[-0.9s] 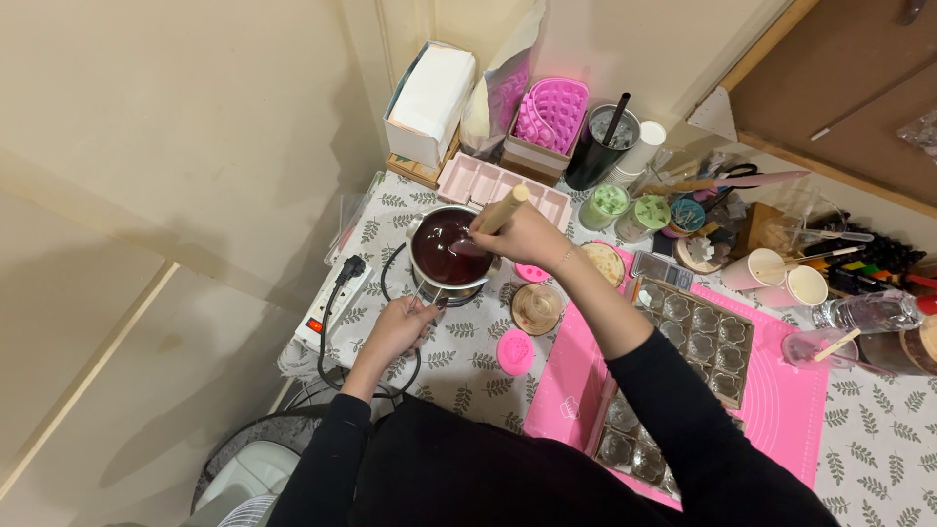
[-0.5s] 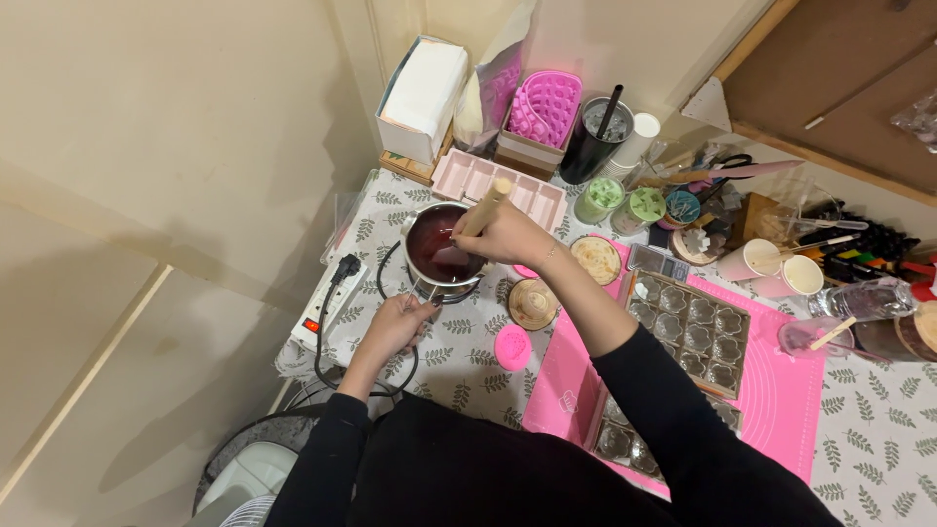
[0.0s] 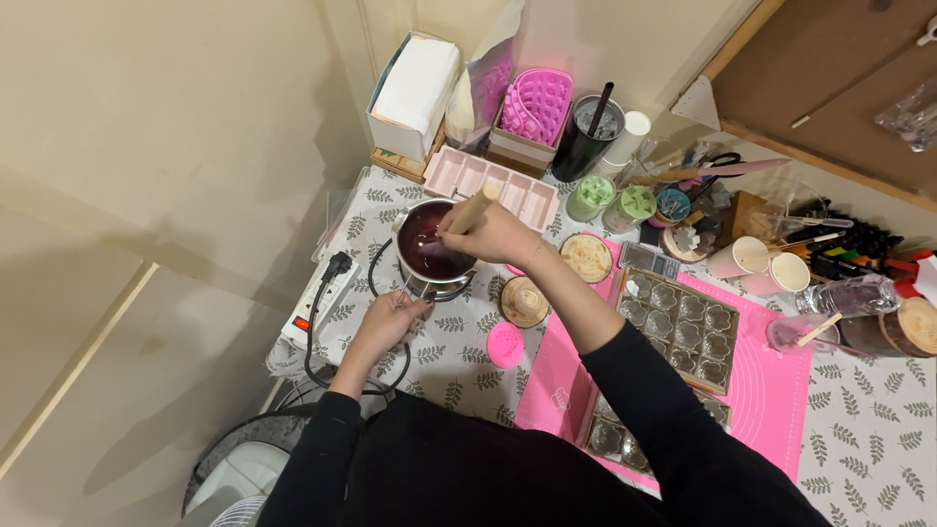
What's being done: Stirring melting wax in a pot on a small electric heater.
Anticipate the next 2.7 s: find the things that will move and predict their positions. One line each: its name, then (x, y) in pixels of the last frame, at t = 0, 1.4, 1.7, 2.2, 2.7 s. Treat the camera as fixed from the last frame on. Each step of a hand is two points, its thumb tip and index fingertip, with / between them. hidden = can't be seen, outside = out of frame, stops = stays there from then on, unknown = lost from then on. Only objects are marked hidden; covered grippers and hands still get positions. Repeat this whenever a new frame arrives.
pink silicone spatula with wooden handle: (464, 218) (531, 241) (535, 246) (537, 254) (530, 250)
left hand: (427, 301)/(413, 316) (402, 308)/(386, 294) (394, 310)/(389, 303) (393, 316)/(386, 302) (338, 221)/(343, 230)
right hand: (446, 238)/(446, 233) (506, 239)/(502, 236) (511, 245)/(506, 239) stops

